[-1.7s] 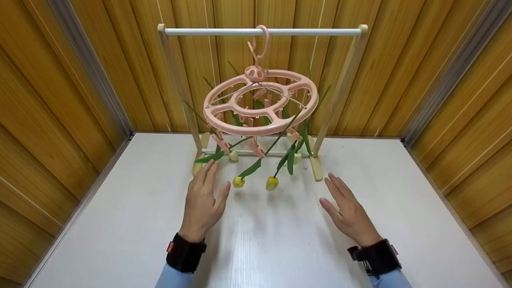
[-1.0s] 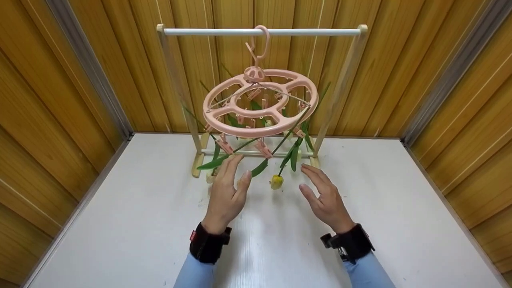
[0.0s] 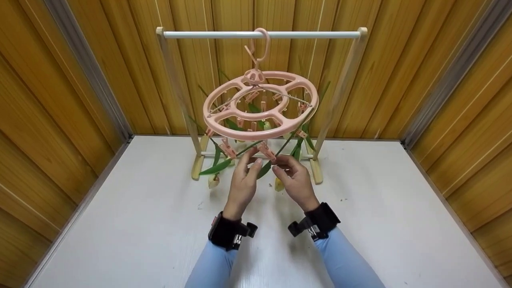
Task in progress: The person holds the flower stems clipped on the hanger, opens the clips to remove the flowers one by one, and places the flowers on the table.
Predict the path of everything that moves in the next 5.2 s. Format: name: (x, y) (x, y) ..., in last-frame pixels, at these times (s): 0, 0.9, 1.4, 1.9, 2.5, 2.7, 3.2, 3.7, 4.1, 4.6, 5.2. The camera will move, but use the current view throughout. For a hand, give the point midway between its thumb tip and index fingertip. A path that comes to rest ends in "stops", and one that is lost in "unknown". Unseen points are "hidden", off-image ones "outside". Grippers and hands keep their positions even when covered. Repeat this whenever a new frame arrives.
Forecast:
yellow tulip with narrow leaf: (274, 158) (272, 161) (275, 162) (284, 159) stops
right hand: (277, 165) (268, 171) (268, 172) (279, 175) (285, 174) (287, 174) (290, 173) (289, 176) (289, 176) (288, 177) (285, 178)

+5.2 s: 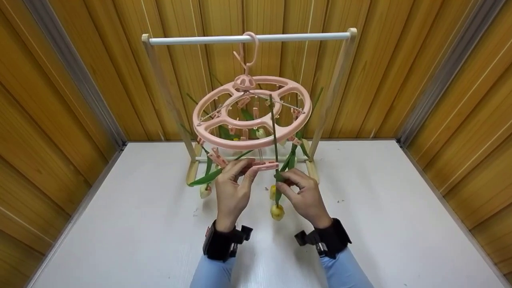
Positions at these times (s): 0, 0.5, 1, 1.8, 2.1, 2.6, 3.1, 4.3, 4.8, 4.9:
yellow tulip with narrow leaf: (277, 164) (277, 164) (278, 163) (279, 164) (278, 164) (279, 165) (281, 165) (297, 168) (325, 170) (332, 170)
left hand: (262, 166) (261, 166) (262, 167) (261, 166) (260, 166) (257, 163) (252, 160) (261, 176) (270, 183) (271, 184)
right hand: (280, 183) (279, 184) (279, 185) (281, 184) (281, 185) (282, 184) (284, 184) (303, 188) (329, 188) (335, 189)

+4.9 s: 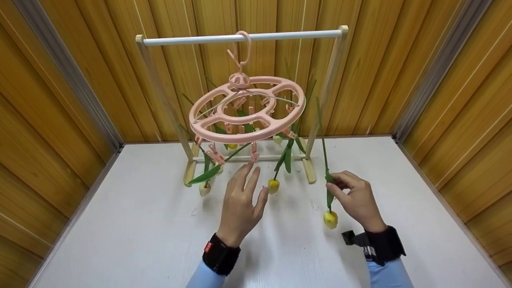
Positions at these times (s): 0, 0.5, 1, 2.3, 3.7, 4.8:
yellow tulip with narrow leaf: (327, 166) (343, 171) (342, 174) (341, 193) (339, 187) (339, 187)
left hand: (268, 181) (275, 185) (278, 187) (279, 196) (277, 195) (284, 178)
right hand: (331, 185) (347, 186) (352, 188) (353, 204) (353, 206) (328, 195)

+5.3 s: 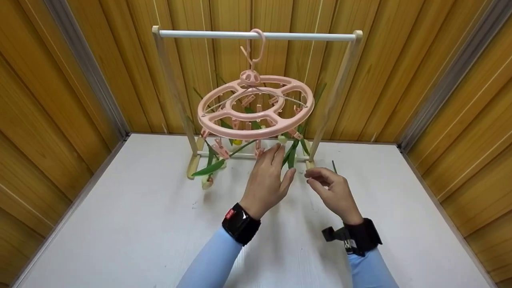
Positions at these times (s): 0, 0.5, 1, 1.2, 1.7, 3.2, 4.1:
yellow tulip with broad leaves: (294, 146) (294, 146) (297, 144) (297, 145) (298, 146) (288, 160) (282, 162)
left hand: (293, 161) (295, 143) (298, 135) (300, 138) (302, 138) (279, 147) (266, 151)
right hand: (312, 179) (304, 157) (300, 149) (298, 150) (297, 153) (282, 181) (291, 179)

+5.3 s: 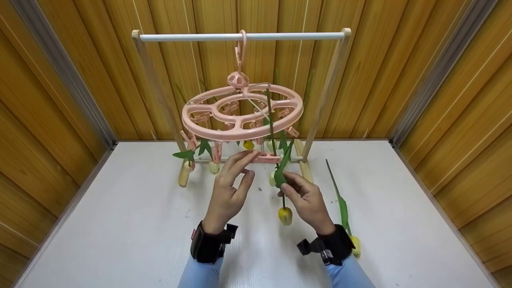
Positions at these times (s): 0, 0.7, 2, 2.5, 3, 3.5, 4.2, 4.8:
right hand: (284, 182) (283, 186) (281, 189) (278, 191) stops

